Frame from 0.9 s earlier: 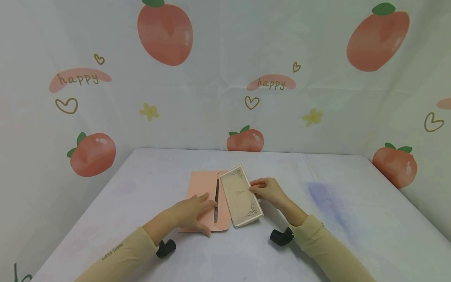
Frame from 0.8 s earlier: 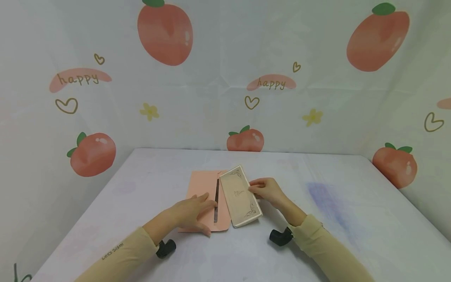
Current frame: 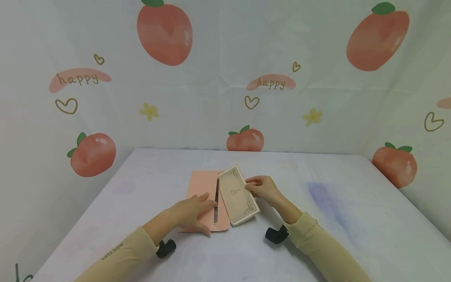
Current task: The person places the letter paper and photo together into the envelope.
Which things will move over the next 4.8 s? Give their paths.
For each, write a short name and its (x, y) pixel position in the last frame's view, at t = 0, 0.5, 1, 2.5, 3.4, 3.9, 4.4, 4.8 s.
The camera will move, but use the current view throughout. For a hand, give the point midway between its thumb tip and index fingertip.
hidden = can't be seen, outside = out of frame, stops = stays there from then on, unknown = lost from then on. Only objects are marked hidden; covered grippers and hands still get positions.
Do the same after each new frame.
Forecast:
cream folded letter paper with photo: (237, 195) (235, 196) (231, 197) (225, 198) (223, 198) stops
right hand: (244, 185) (241, 187) (240, 190) (231, 194) (227, 195) stops

